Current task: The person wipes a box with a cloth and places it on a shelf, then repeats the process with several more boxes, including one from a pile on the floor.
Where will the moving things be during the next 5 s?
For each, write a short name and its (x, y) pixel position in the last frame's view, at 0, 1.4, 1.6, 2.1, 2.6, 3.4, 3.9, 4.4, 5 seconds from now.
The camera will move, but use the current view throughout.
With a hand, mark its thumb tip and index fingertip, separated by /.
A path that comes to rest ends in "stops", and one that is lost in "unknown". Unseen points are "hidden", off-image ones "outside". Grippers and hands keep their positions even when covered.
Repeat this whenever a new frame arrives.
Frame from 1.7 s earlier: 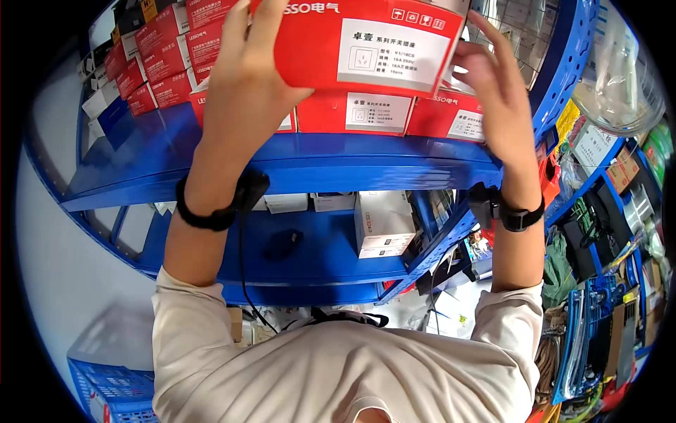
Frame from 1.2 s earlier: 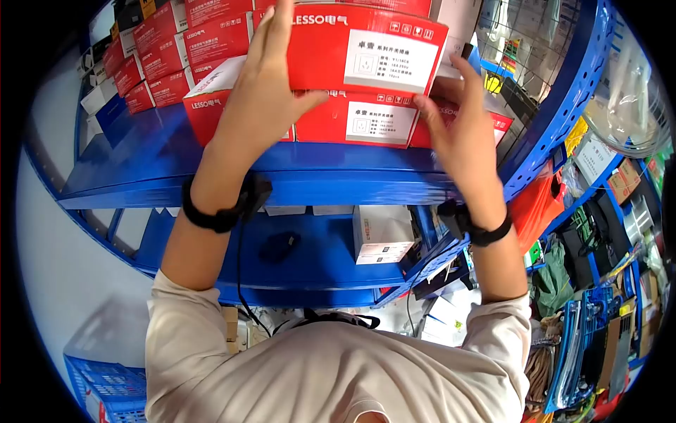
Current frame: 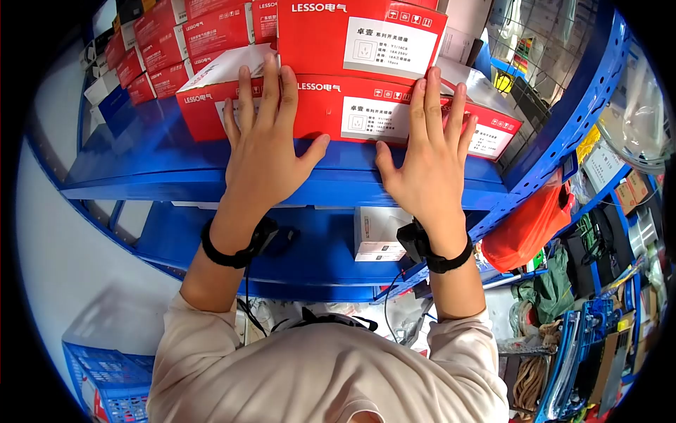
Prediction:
blue cloth: (283, 241) (283, 241) (280, 233) (276, 281) outside outside outside outside outside
left hand: (318, 131)/(289, 64) (279, 258)/(271, 237) (285, 253)/(281, 231) (295, 268)/(306, 266) (333, 369)/(335, 363) outside outside outside outside
right hand: (387, 142)/(425, 78) (365, 314)/(368, 312) (357, 318)/(359, 315) (296, 330)/(319, 322) (316, 411)/(327, 415) outside outside outside outside

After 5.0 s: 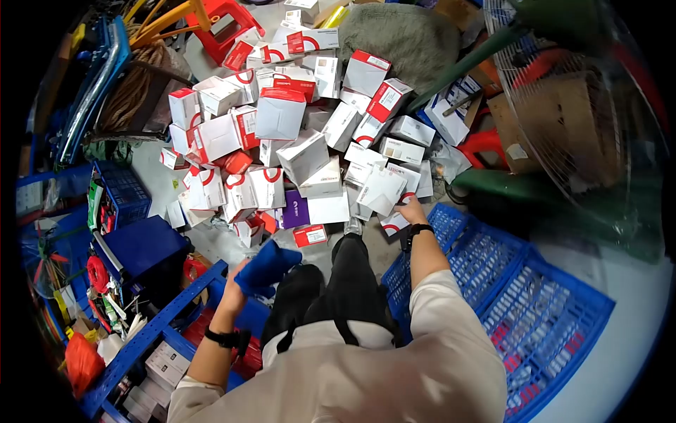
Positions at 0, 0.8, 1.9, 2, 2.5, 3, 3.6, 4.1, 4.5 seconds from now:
blue cloth: (266, 268) (302, 257) (280, 287) (276, 291) (266, 329) (258, 361) (143, 377) (130, 343) (126, 363)
white G18 box: (382, 190) (378, 192) (356, 165) (334, 152) (135, 166) (89, 239) (120, 330) (146, 331) (131, 361)
left hand: (248, 265)/(261, 261) (293, 254)/(299, 254) (281, 274)/(284, 263) (278, 283)/(286, 265) (254, 316)/(261, 297) (252, 358)/(251, 341) (156, 386)/(138, 369) (154, 348)/(117, 340) (141, 361)/(104, 357)
right hand: (394, 206)/(409, 195) (393, 178)/(400, 183) (365, 180)/(384, 158) (358, 174)/(377, 147) (198, 221)/(212, 150) (138, 291)/(157, 209) (178, 377)/(175, 312) (185, 362)/(194, 314) (173, 395)/(178, 355)

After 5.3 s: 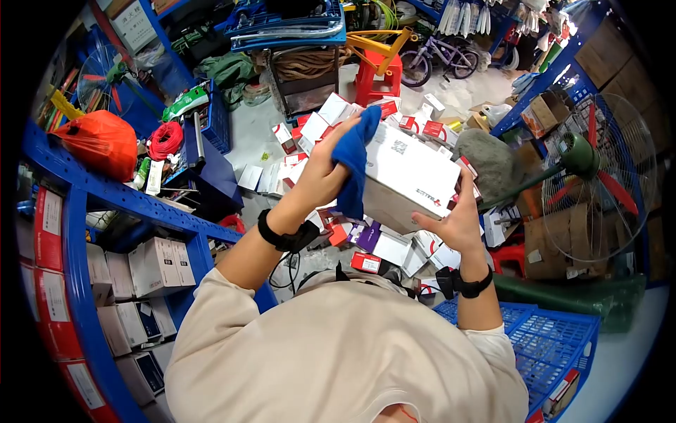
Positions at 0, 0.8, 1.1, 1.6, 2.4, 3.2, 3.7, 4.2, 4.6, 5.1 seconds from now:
blue cloth: (355, 159) (414, 184) (397, 162) (288, 148) (452, 180) (439, 209) (390, 211) (235, 307) (215, 270) (234, 254)
white G18 box: (401, 178) (375, 179) (351, 161) (284, 157) (401, 126) (434, 139) (328, 208) (188, 289) (209, 303) (240, 267)
left hand: (358, 156)/(363, 120) (340, 189)/(334, 123) (315, 181)/(308, 145) (246, 169)/(274, 145) (360, 140)/(402, 141) (442, 175)/(438, 147) (291, 228)/(330, 203) (178, 308)/(194, 273) (190, 314)/(203, 295) (210, 287)/(232, 278)
right hand: (413, 213)/(450, 162) (407, 198)/(430, 150) (393, 184)/(417, 122) (323, 139)/(325, 68) (470, 192)/(481, 165) (481, 204)/(481, 159) (372, 184)/(381, 154) (201, 276)/(190, 245) (199, 260)/(188, 235) (229, 220)/(223, 237)

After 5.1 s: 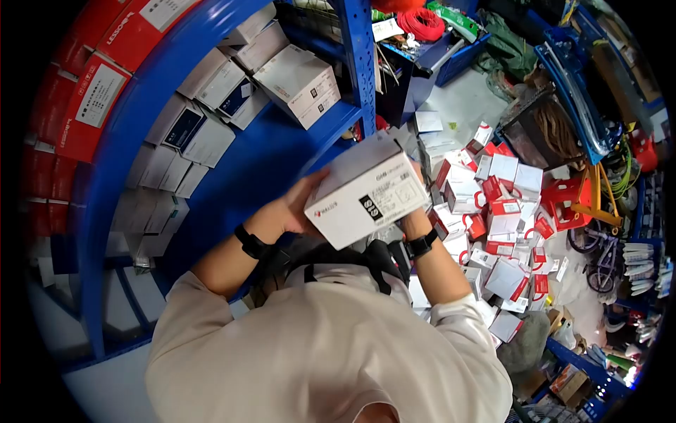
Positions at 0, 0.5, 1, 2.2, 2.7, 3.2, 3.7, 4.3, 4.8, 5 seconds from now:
blue cloth: (385, 191) (399, 193) (383, 159) (357, 166) (338, 126) (326, 115) (319, 100) (331, 90) (337, 115) (342, 133)
white G18 box: (365, 192) (371, 164) (269, 94) (270, 119) (246, 112) (279, 74) (288, 59) stops
left hand: (326, 171)/(349, 190) (323, 141)/(355, 161) (228, 106)/(258, 103) (231, 109)/(255, 116) (211, 115)/(236, 118) (246, 77)/(258, 83) (266, 64)/(266, 69) (261, 66)/(264, 74) (287, 124)/(290, 127) (319, 142)/(327, 120)
right hand: (408, 156)/(385, 155) (420, 139)/(400, 136) (395, 130)/(384, 132) (328, 144)/(323, 109) (327, 112)/(337, 89) (314, 108)/(326, 84) (306, 89)/(328, 67) (319, 80)/(340, 60) (338, 94)/(346, 94) (355, 106)/(348, 109)

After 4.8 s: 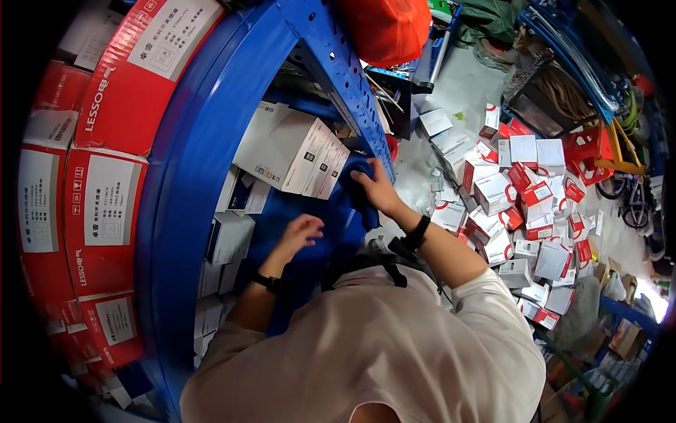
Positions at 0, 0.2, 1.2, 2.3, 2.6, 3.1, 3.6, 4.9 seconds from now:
blue cloth: (360, 192) (372, 212) (438, 277) (425, 260) (419, 256) (420, 251) (454, 234) (571, 306)
red and white LESSO box: hidden hidden (474, 303) (451, 269) (447, 269) (450, 275) (505, 281) (599, 311)
left hand: (310, 214)/(313, 213) (352, 230)/(349, 195) (432, 283)/(435, 262) (421, 267)/(419, 252) (415, 263)/(411, 252) (413, 263)/(414, 246) (440, 251)/(446, 220) (573, 313)/(591, 285)
right hand: (353, 170)/(360, 162) (377, 181)/(369, 182) (479, 301)/(484, 298) (442, 266)/(456, 279) (439, 263)/(454, 278) (444, 275)/(462, 278) (513, 311)/(521, 290) (599, 337)/(600, 311)

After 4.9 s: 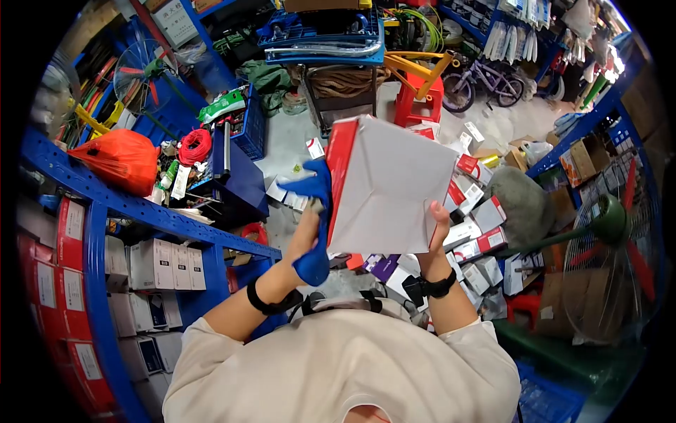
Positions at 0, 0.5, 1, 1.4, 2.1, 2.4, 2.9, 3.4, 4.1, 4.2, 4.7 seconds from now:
blue cloth: (314, 217) (315, 208) (220, 344) outside hidden hidden hidden hidden hidden outside hidden
red and white LESSO box: (389, 186) (367, 173) (258, 302) outside hidden hidden hidden hidden hidden hidden hidden
left hand: (326, 220)/(322, 185) (334, 244)/(297, 163) (211, 328)/(195, 287) outside unknown
right hand: (431, 201)/(411, 184) (419, 190)/(378, 181) (322, 303)/(284, 234) outside unknown

